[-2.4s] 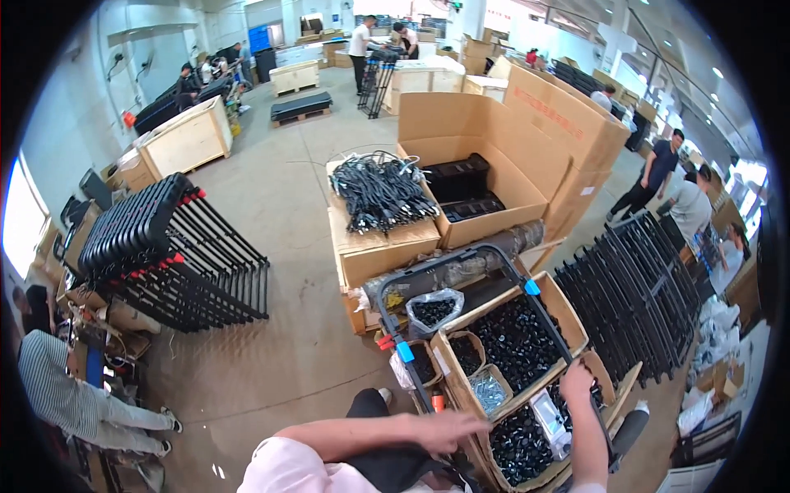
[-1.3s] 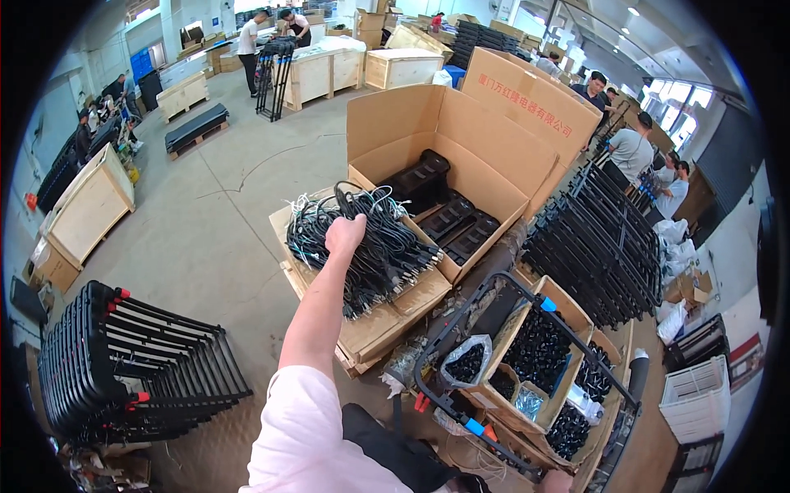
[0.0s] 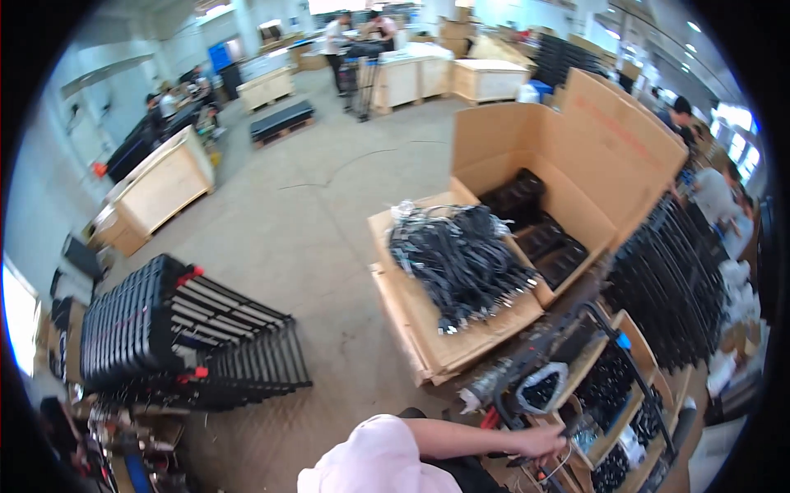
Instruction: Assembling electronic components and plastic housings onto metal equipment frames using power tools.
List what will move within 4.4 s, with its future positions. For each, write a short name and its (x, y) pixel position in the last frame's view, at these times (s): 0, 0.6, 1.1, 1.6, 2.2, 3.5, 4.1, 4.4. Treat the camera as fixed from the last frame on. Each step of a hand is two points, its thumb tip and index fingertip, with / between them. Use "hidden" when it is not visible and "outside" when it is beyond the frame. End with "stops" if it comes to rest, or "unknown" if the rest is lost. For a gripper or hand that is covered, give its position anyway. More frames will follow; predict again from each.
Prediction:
black power cord: (555, 451) (563, 443) (555, 442) (561, 447) (539, 466) outside (521, 476) (500, 475)
left hand: (565, 444)/(569, 442) (549, 451)/(552, 447) (543, 449)/(542, 451) (543, 456)/(535, 456) (511, 475)/(492, 480) (550, 475)/(549, 472) (531, 452)/(530, 454) (508, 442)/(504, 440)
right hand: outside outside outside (600, 435)/(585, 431) (628, 440)/(622, 438) outside (520, 488)/(518, 478) (517, 476)/(521, 468)

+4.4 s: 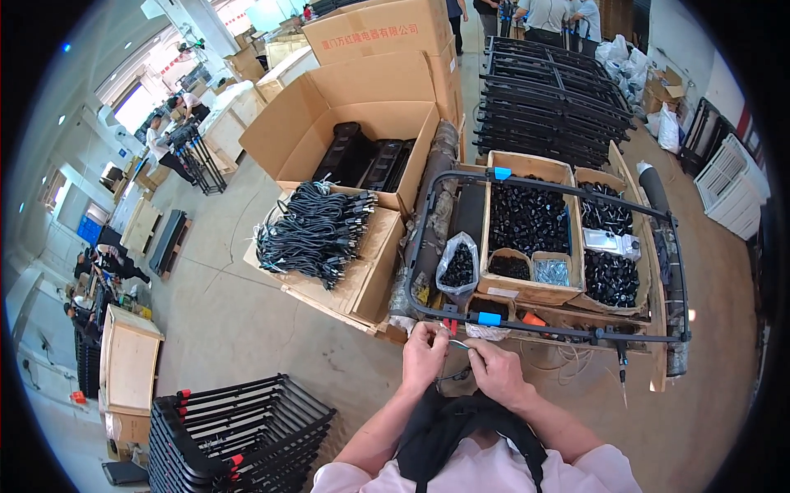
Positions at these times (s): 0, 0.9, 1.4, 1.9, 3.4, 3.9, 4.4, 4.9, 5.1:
black power cord: (462, 364) (440, 364) (445, 371) (437, 367) (436, 354) (441, 345) (433, 353) (436, 343) (433, 339)
left hand: (445, 331)/(442, 333) (424, 349)/(436, 348) (437, 359)/(445, 359) (428, 347)/(432, 349) (436, 329)/(440, 337) (424, 344)/(423, 341) (432, 362)/(435, 371) (434, 355)/(441, 365) (433, 354)/(441, 361)
right hand: (472, 354)/(469, 344) (453, 370)/(446, 361) (450, 377)/(449, 372) (450, 360)/(446, 365) (443, 353)/(438, 355) (442, 345)/(436, 347) (447, 328)/(450, 327) (441, 312)/(452, 320) (436, 314)/(442, 317)

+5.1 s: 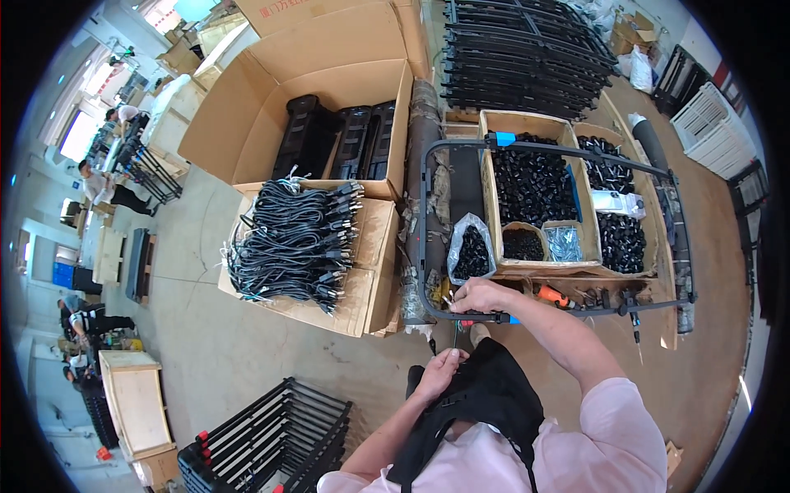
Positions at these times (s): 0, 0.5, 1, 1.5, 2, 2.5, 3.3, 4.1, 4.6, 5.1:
black power cord: (454, 336) (453, 326) (461, 330) (460, 328) (461, 329) (460, 331) (462, 333) (467, 330) (470, 333) (468, 326)
left hand: (457, 352)/(465, 357) (448, 340)/(452, 339) (451, 328)/(456, 333) (454, 326)/(459, 329) (454, 325)/(460, 329) (454, 324)/(459, 327) (452, 321)/(456, 324) (458, 315)/(460, 316) (465, 317)/(463, 311) (462, 308)/(465, 307)
right hand: (454, 310)/(459, 310) (463, 245)/(458, 255) (449, 278)/(458, 292) (436, 268)/(440, 270) (481, 244)/(480, 242) (468, 273)/(463, 267) (471, 250)/(468, 247) (458, 320)/(457, 317) (462, 333)/(457, 326) (464, 328)/(462, 316)

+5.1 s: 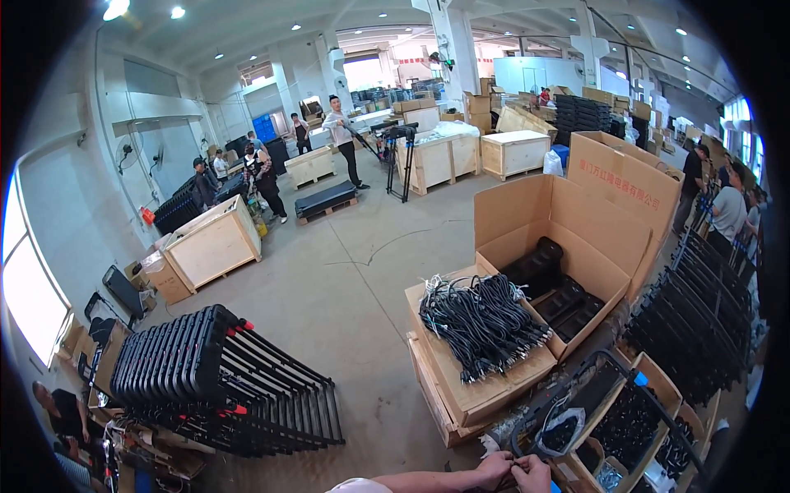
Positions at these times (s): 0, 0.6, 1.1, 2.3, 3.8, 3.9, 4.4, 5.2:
black power cord: (509, 475) (507, 479) (508, 481) (496, 483) (492, 478) (490, 475) (486, 478) (481, 470)
left hand: (514, 464)/(515, 465) (514, 464)/(514, 467) (516, 464)/(514, 466) (511, 466)/(504, 468) (504, 467)/(504, 471) (504, 464)/(505, 469) (497, 468)/(496, 474) (488, 467)/(483, 473)
right hand: (515, 468)/(519, 462) (511, 471)/(516, 463) (514, 475)/(517, 471) (517, 482)/(516, 481) (508, 468)/(511, 463) (510, 467)/(514, 462) (505, 467)/(507, 460) (491, 472)/(497, 464)

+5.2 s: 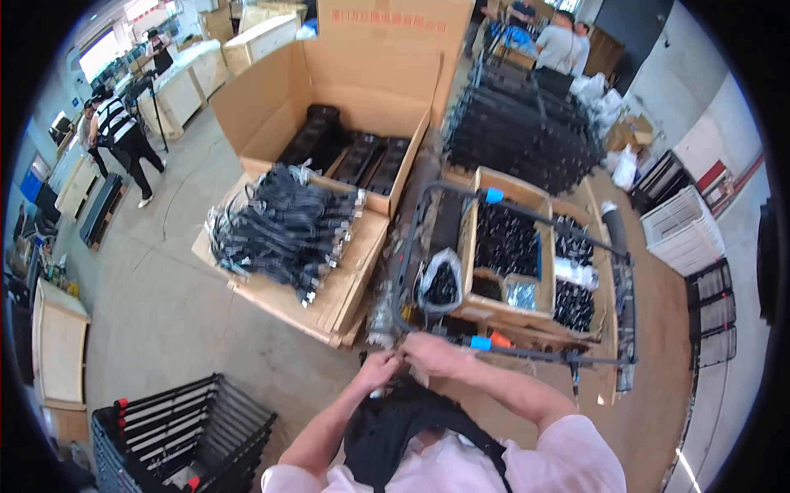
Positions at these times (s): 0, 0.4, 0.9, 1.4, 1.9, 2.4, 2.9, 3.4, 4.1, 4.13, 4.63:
black power cord: (397, 364) (399, 368) (392, 376) (407, 380) (399, 376) (395, 383) (394, 374) (402, 354) (402, 348) (402, 348) (390, 356)
red-handled pliers: (423, 339) (423, 339) (418, 351) (440, 384) (439, 382) (438, 380) (438, 383) (424, 374) (423, 365) stops
left hand: (401, 355)/(401, 363) (396, 353)/(401, 361) (402, 356)/(407, 364) (415, 362)/(422, 368) (417, 362)/(423, 366) (415, 362)/(420, 365) (413, 358)/(420, 357) (422, 313)/(414, 306) (433, 310)/(423, 309) stops
right hand: (409, 361)/(407, 351) (423, 370)/(433, 358) (414, 360)/(419, 369) (440, 396)/(445, 374) (441, 403)/(447, 370) (438, 406)/(443, 369) (433, 406)/(444, 367) (419, 391)/(432, 356) (406, 381)/(424, 350) stops

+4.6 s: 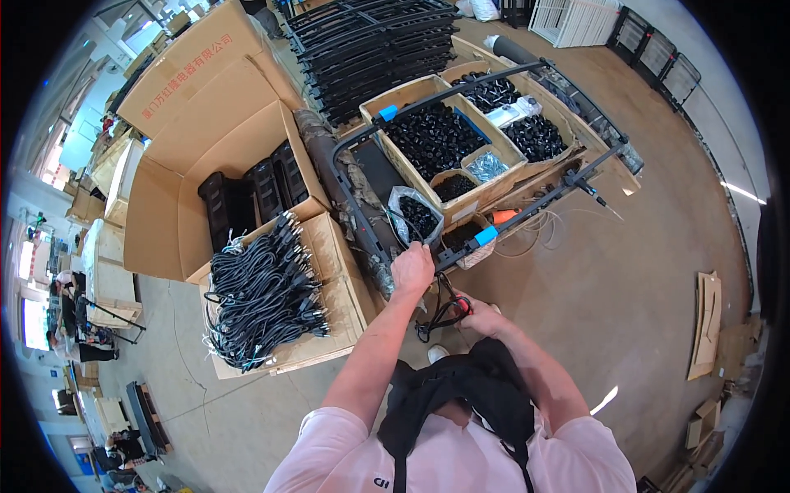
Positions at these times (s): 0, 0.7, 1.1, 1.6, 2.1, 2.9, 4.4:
red-handled pliers: (458, 302) (460, 287) (451, 284) (438, 281) stops
black plastic housing cover: (219, 211) (219, 211) (219, 211) (219, 211) (222, 226) (296, 159) (372, 199)
left hand: (428, 246)/(420, 255) (429, 251)/(423, 243) (416, 237)/(412, 234) (246, 214)/(242, 220) (234, 232)/(228, 235) (281, 185)/(285, 192) (463, 208)/(459, 207)
right hand: (462, 324)/(453, 289) (464, 303)/(465, 288) (444, 302)/(443, 300) (534, 314)/(532, 315) (547, 289)/(546, 292) (421, 159)/(417, 155) (533, 174)/(529, 183)

